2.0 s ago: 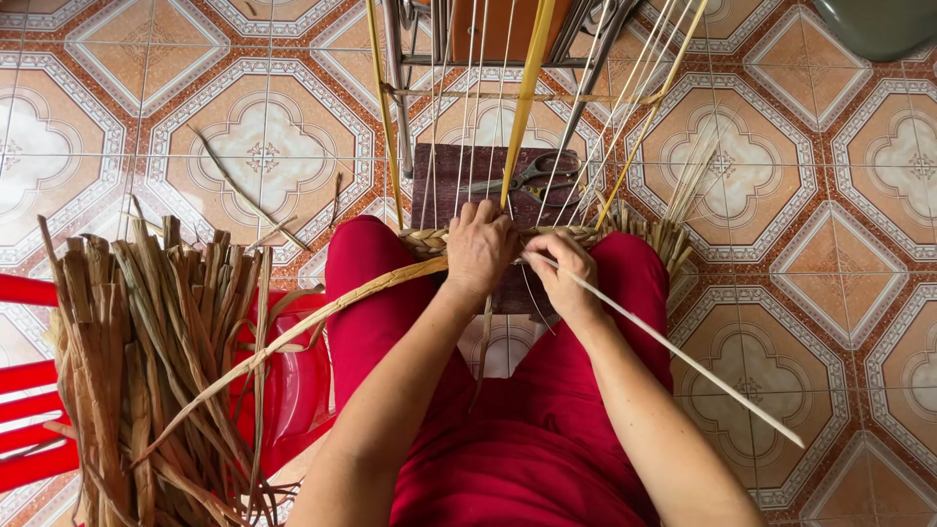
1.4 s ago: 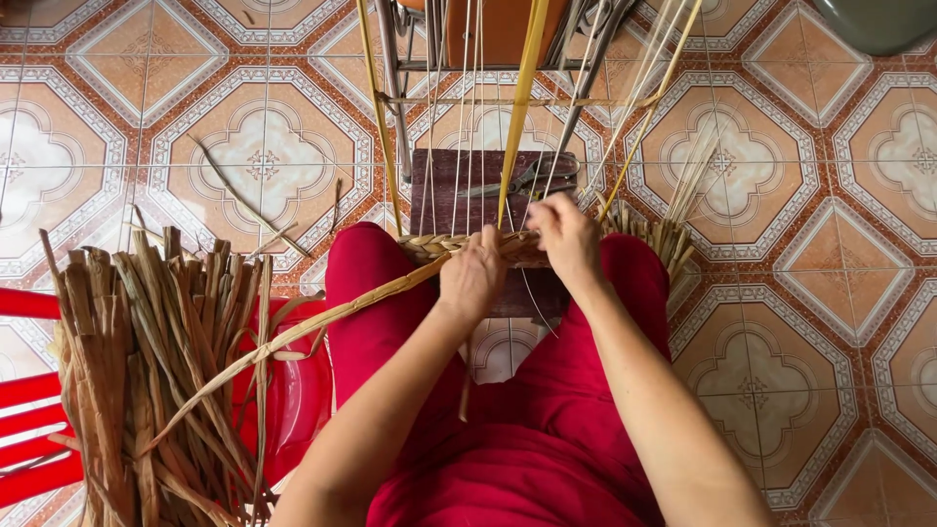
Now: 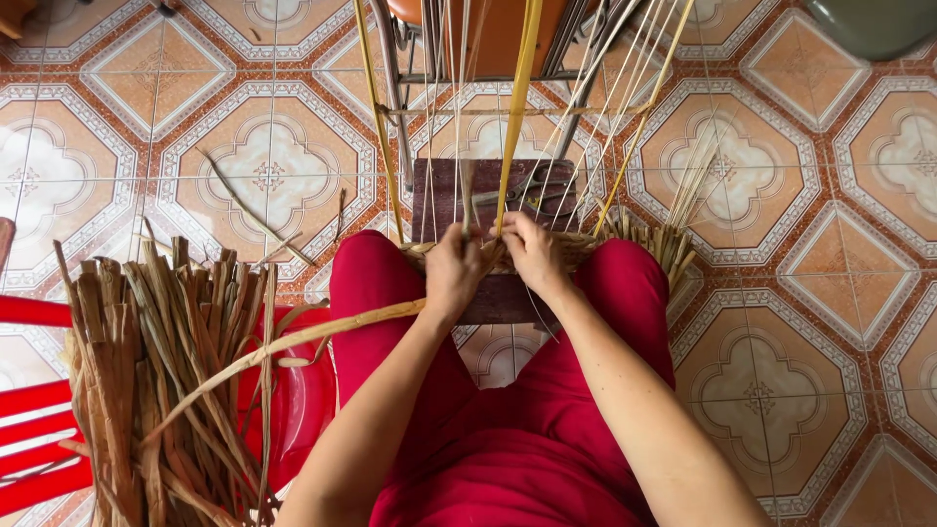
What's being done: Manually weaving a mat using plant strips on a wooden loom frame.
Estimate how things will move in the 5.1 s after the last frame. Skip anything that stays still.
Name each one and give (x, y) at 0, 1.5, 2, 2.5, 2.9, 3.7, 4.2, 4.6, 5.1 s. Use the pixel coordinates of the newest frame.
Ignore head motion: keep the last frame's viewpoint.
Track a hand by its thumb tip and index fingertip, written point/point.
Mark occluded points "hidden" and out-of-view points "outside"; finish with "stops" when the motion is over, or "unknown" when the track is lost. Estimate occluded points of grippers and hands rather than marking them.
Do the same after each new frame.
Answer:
woven mat with cane ribs: (564, 252) (559, 251) (555, 252) (547, 252) stops
long tan plant strip: (286, 343) (338, 292) (354, 263) (281, 150) (279, 251) (264, 229) (272, 221) (278, 218) (333, 220)
short brown plant strip: (467, 198) hidden hidden (368, 279) (368, 280) (402, 192) (456, 186) (457, 187) (474, 189)
left hand: (473, 243)/(480, 240) (494, 266)/(478, 255) (451, 206)/(474, 234) (468, 242)/(451, 196) (460, 248)/(450, 242) (474, 248)/(450, 242) (473, 241)/(467, 223) (472, 237)/(461, 249) (473, 230)/(459, 235)
right hand: (507, 230)/(501, 222) (484, 237)/(489, 233) (496, 231)/(497, 232) (491, 237)/(483, 234) (482, 234)/(482, 233) (472, 234)/(472, 235) (486, 236)/(484, 230) stops

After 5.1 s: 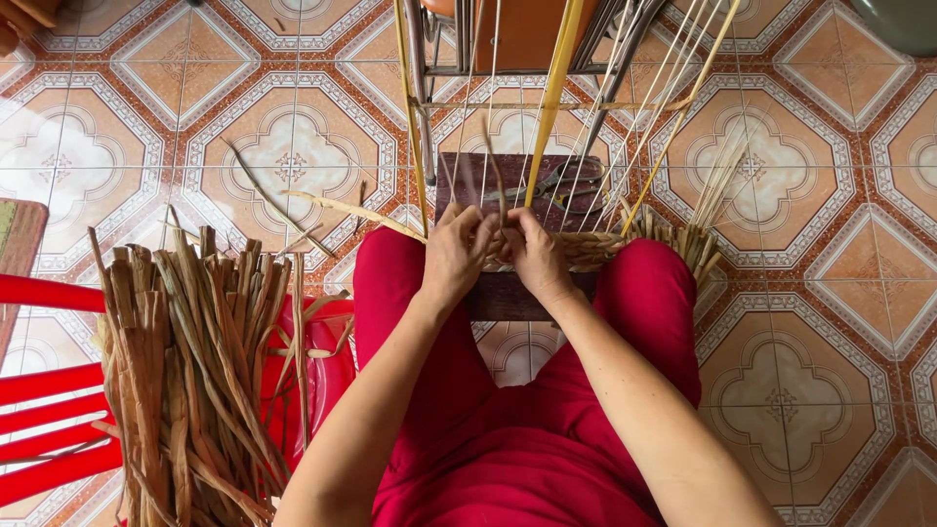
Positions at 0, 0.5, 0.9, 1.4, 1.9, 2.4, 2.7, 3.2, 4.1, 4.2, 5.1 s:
long tan plant strip: (356, 211) (363, 195) (399, 206) (398, 213) (400, 209) (409, 225) (232, 245) (337, 239) (312, 301) (312, 300) (311, 310)
short brown plant strip: (498, 183) (474, 257) (381, 263) (398, 219) (390, 227) hidden hidden hidden hidden hidden hidden
left hand: (495, 225)/(480, 230) (454, 241)/(439, 243) (468, 249)/(456, 249) (474, 249)/(473, 236) (477, 248)/(472, 240) (451, 241)/(456, 233) (459, 247)/(443, 244) (451, 190)/(472, 202) (456, 261)/(439, 237) (448, 249)/(447, 243) (468, 240)/(459, 247)
right hand: (507, 229)/(504, 223) (492, 225)/(495, 223) (491, 225)/(494, 224) (493, 225)/(496, 223) (499, 232)/(495, 229) (481, 242)/(481, 241) (482, 231)/(486, 228) (488, 232)/(485, 224) (479, 221)/(483, 219) (478, 221)/(480, 215) (474, 225)/(471, 223)

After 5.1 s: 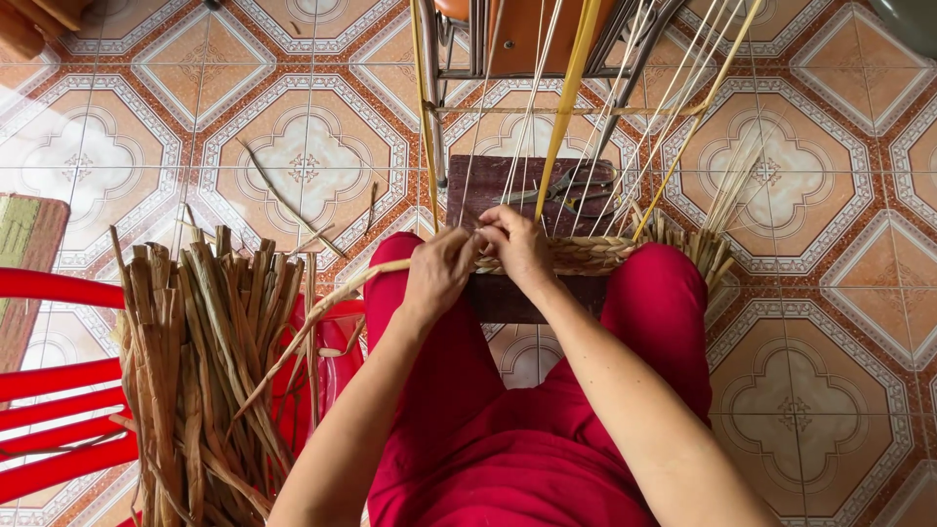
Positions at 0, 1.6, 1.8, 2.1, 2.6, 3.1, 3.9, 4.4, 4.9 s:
long tan plant strip: (322, 307) (325, 297) (326, 299) (323, 293) (311, 310) (310, 306) (313, 314) (322, 245) (390, 232)
long pale plant strip: hidden (179, 332) (217, 327) (281, 317) (285, 313) (276, 278) (273, 305) (287, 307) (322, 337)
left hand: (479, 240)/(469, 247) (94, 188)/(68, 185) (146, 94)/(161, 71) (463, 248)/(462, 238) (467, 244)/(466, 232) (465, 241)/(461, 236) (449, 241)/(438, 234) (458, 254)/(451, 250) (405, 200)/(432, 211)
right hand: (483, 226)/(481, 223) (473, 225)/(477, 223) (473, 227)/(478, 224) (482, 243)/(486, 241) (485, 260)/(488, 255) (474, 230)/(477, 228) (463, 241)/(459, 229) (460, 228)/(463, 227) (468, 220)/(464, 221)

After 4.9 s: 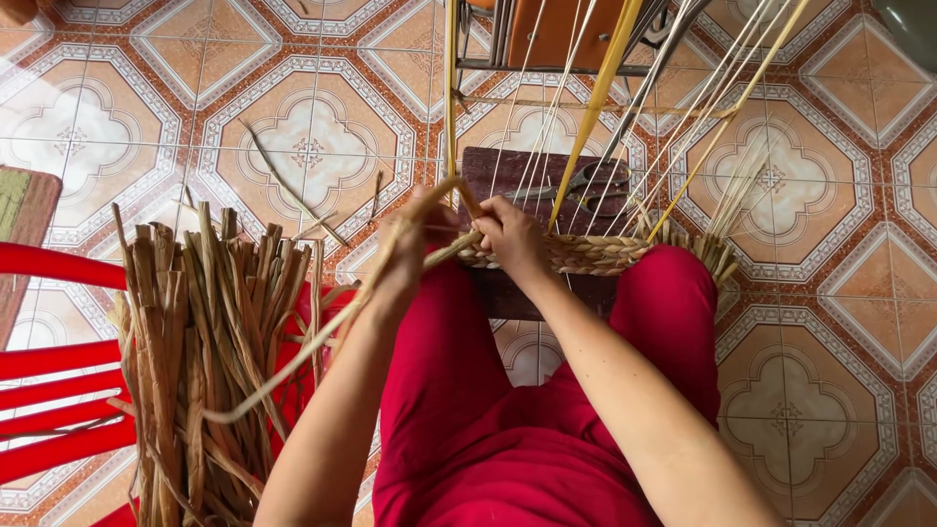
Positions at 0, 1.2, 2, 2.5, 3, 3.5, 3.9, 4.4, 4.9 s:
long tan plant strip: (403, 227) (282, 277) (286, 287) (298, 294) (305, 315) (292, 315) (275, 318) (279, 262) (384, 226)
long pale plant strip: (329, 329) (297, 302) (432, 103) (461, 130) (313, 228) (377, 219) (304, 204) (389, 135) (362, 167)
left hand: (423, 196)/(448, 208) (454, 256)/(434, 238) (443, 209)/(450, 203) (415, 210)/(428, 214) (342, 211)/(366, 221) (411, 217)/(418, 227) (431, 270)/(422, 240) (433, 229)/(427, 224) (448, 235)/(455, 217)
right hand: (480, 217)/(477, 219) (480, 212)/(485, 211) (467, 216)/(476, 217) (464, 228)/(461, 227) (462, 227)/(458, 220) (448, 215)/(443, 207) (431, 239)/(432, 239) (440, 241)/(440, 237) (480, 224)/(475, 206)

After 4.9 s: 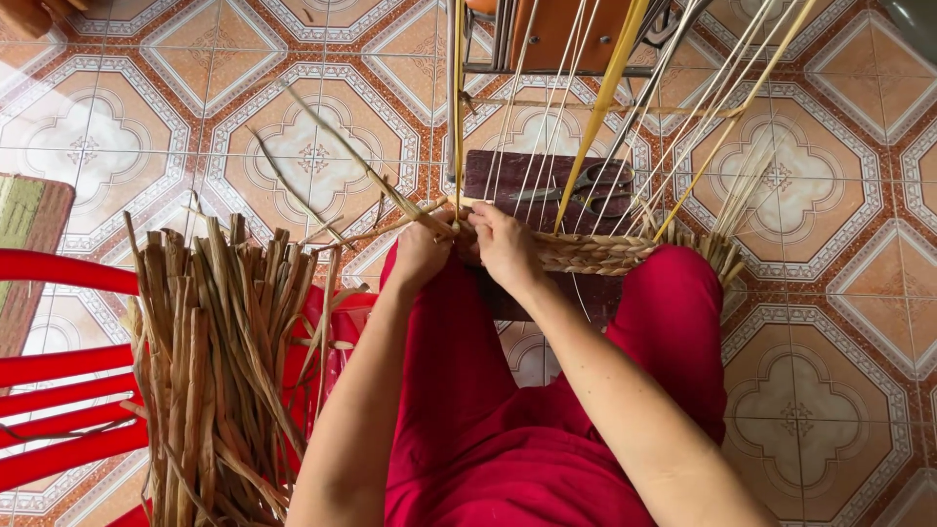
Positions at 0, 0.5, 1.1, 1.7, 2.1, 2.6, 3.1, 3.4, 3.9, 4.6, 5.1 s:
woven mat with cane ribs: (564, 253) (560, 256) (578, 258) (563, 254) (578, 255) (576, 257) (532, 257) (533, 255) (519, 255) (598, 259) (555, 257)
long tan plant strip: (388, 227) (427, 173) (532, 186) (490, 365) (490, 365) (488, 364) (499, 358) (500, 358) (565, 346) (585, 294) (635, 165)
long pale plant strip: (366, 168) (392, 140) (372, 140) (453, 315) (414, 267) (479, 190) (629, 291) (637, 279) (623, 244) (653, 290) (563, 314)
left hand: (452, 236)/(459, 218) (465, 230)/(469, 226) (443, 225)/(446, 228) (455, 233)/(470, 223) (468, 234)/(471, 229) (474, 225)/(469, 215) (481, 226)/(487, 221) (477, 221)/(482, 219) (497, 244)/(492, 232) (480, 230)/(486, 219) (498, 225)/(496, 225)
right hand: (484, 225)/(478, 206) (480, 220)/(498, 192) (500, 251)/(502, 251) (506, 328)/(488, 327) (509, 250)/(496, 243) (498, 238)/(490, 243) (537, 256)/(548, 252) (538, 257)/(551, 256) (527, 243)/(522, 238) (514, 207)/(509, 205) (587, 227)/(590, 188)

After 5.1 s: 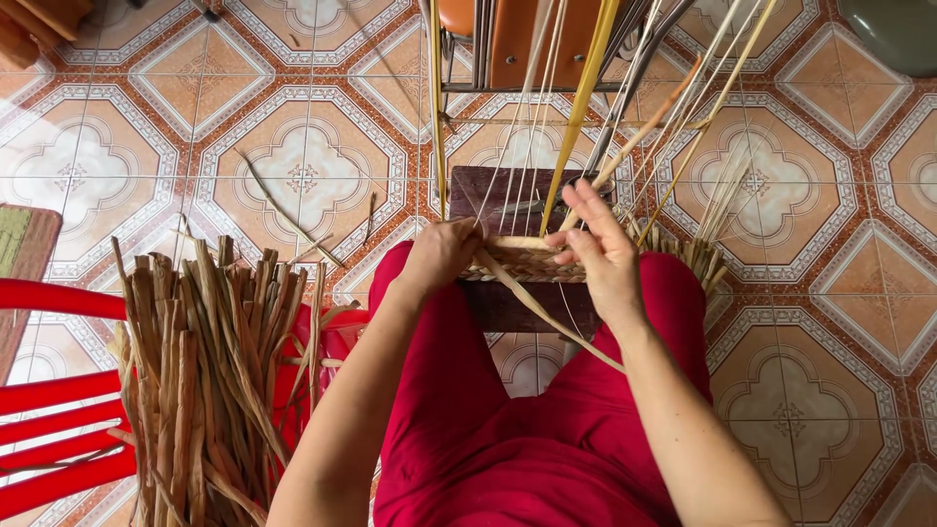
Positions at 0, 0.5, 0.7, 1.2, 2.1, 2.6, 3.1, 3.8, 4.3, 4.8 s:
woven mat with cane ribs: (539, 263) (541, 266) (541, 262) (523, 264) (589, 267) (535, 264) (526, 260) (579, 261) (597, 261) (521, 265)
long tan plant strip: (608, 171) (550, 263) (547, 252) (516, 252) (488, 355) (523, 337) (532, 339) (537, 325) (597, 271) (455, 262)
long pale plant strip: (549, 319) (565, 326) (558, 313) (519, 237) (546, 254) (630, 278) (628, 283) (609, 249) (619, 254) (631, 286)
left hand: (482, 235)/(479, 234) (475, 228)/(476, 218) (477, 243)/(466, 223) (500, 242)/(488, 238) (486, 236)/(479, 233) (503, 236)/(497, 235) (498, 243)/(488, 226) (506, 237)/(497, 238) (501, 234)/(501, 229) (499, 225)/(505, 230)
right hand: (565, 233)/(567, 195) (565, 265)/(580, 270) (565, 258)/(571, 254) (535, 242)/(537, 234) (521, 228)/(515, 223) (543, 258)/(552, 247) (534, 257)/(547, 259) (521, 235)/(523, 248) (535, 251)/(533, 247) (562, 249)/(548, 250)

